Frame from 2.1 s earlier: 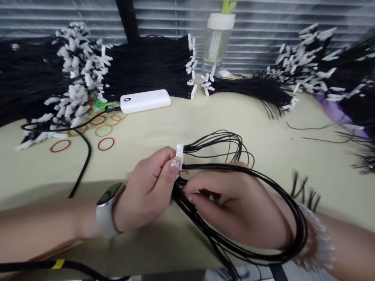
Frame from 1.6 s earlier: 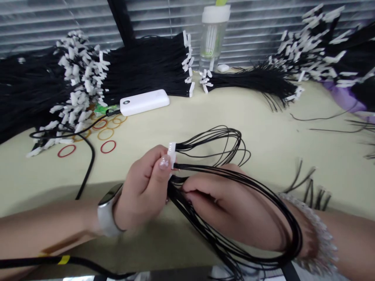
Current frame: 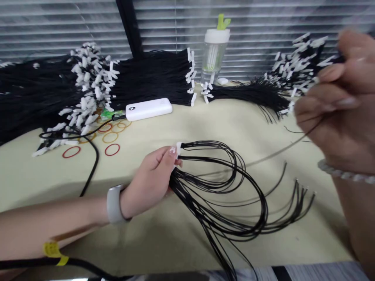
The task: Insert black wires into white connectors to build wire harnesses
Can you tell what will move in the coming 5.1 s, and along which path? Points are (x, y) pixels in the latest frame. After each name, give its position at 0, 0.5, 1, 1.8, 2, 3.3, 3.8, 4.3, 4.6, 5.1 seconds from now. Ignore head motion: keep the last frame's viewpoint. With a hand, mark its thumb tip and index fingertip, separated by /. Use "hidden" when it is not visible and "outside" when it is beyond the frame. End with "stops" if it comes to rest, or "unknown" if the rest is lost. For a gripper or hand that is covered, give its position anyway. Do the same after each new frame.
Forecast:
black wire harness with white connectors: (210, 191) (211, 187) (209, 195) (207, 197) (207, 198) (206, 207) (210, 190) (209, 192) (211, 197) (210, 199)
left hand: (176, 149)/(178, 167) (174, 147)/(175, 164) (181, 153)/(180, 173) (183, 156)/(182, 175) (185, 157)/(182, 177) (183, 152)/(183, 169) (182, 151)/(182, 169) (182, 154)/(183, 171) (186, 156)/(184, 174) (187, 158)/(186, 176)
right hand: (320, 78)/(319, 45) (269, 97)/(276, 115) (217, 157)/(215, 163) (214, 165)/(207, 171) (213, 164)/(205, 170) (197, 186)/(202, 199) (292, 87)/(288, 72) (214, 155)/(219, 164) (207, 162)/(207, 172) (205, 162)/(213, 173)

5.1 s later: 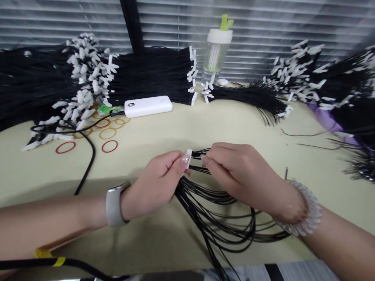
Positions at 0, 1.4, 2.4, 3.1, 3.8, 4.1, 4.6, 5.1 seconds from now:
black wire harness with white connectors: (211, 199) (213, 193) (207, 204) (208, 204) (212, 190) (211, 190) (210, 195) (210, 200)
left hand: (189, 158)/(186, 176) (184, 151)/(182, 170) (181, 148)/(181, 165) (182, 149)/(182, 167) (182, 150)/(181, 168) (182, 150)/(182, 168) (186, 153)/(184, 172) (188, 155)/(184, 176)
right hand: (207, 161)/(214, 173) (215, 152)/(225, 141) (193, 182)/(209, 194) (192, 181)/(208, 196) (316, 85)/(289, 76) (262, 109)/(256, 101) (210, 161)/(207, 166) (209, 170)/(212, 175)

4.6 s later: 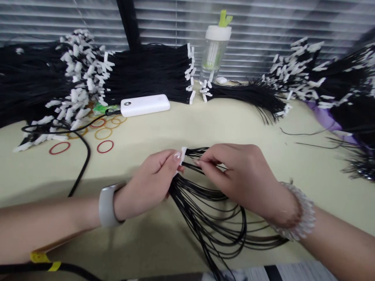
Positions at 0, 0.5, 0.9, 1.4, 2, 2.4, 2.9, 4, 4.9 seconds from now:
black wire harness with white connectors: (207, 197) (207, 202) (209, 206) (211, 193) (205, 212) (205, 206) (205, 206) (209, 193) (207, 193)
right hand: (208, 162)/(205, 166) (206, 171)/(210, 176) (202, 174)/(207, 178) (214, 185)/(240, 191) (190, 186)/(192, 200) (206, 190)/(201, 200) (204, 195)/(215, 209) (264, 121)/(258, 112) (215, 160)/(217, 168)

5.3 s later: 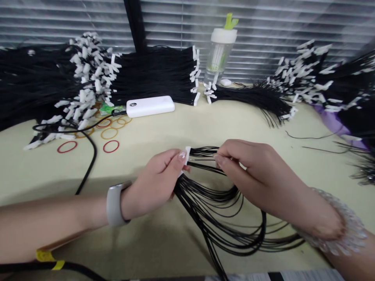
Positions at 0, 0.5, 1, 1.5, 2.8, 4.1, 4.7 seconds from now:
black wire harness with white connectors: (212, 195) (213, 198) (214, 205) (214, 196) (207, 203) (212, 173) (212, 174)
left hand: (187, 153)/(186, 172) (188, 155)/(188, 173) (192, 162)/(188, 180) (185, 151)/(185, 168) (183, 148)/(184, 165) (169, 139)/(173, 153) (170, 140)/(174, 155)
right hand: (222, 160)/(228, 172) (221, 158)/(228, 171) (208, 165)/(208, 171) (216, 165)/(230, 152) (216, 194)/(221, 206) (271, 172)/(281, 176) (225, 192)/(244, 200)

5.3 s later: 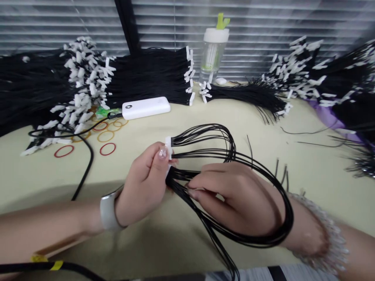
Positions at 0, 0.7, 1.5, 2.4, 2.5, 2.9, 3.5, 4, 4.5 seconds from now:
black wire harness with white connectors: (205, 199) (201, 213) (202, 217) (203, 219) stops
left hand: (165, 151)/(171, 164) (171, 159)/(177, 172) (176, 158)/(178, 176) (177, 159)/(178, 175) (176, 159)/(177, 175) (177, 159)/(175, 176) (178, 158)/(179, 174) stops
right hand: (199, 193)/(200, 201) (191, 197)/(194, 203) (190, 194)/(202, 209) (187, 194)/(207, 207) (185, 195)/(207, 207) (187, 192)/(200, 207) (187, 193)/(205, 207) (188, 194)/(207, 206) (201, 196)/(204, 206)

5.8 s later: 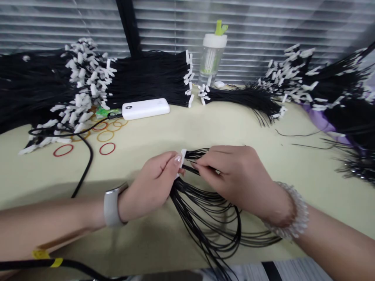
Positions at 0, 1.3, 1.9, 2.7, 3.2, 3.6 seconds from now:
black wire harness with white connectors: (205, 200) (206, 204) (203, 174) (204, 170) (203, 207) (202, 204)
left hand: (182, 156)/(179, 176) (186, 162)/(183, 180) (167, 143)/(172, 158) (167, 140)/(172, 155) (174, 152)/(176, 168) (177, 152)/(176, 170)
right hand: (205, 164)/(200, 170) (205, 168)/(211, 177) (222, 150)/(239, 157) (226, 174)/(218, 178) (186, 187)/(194, 200) (204, 183)/(209, 192)

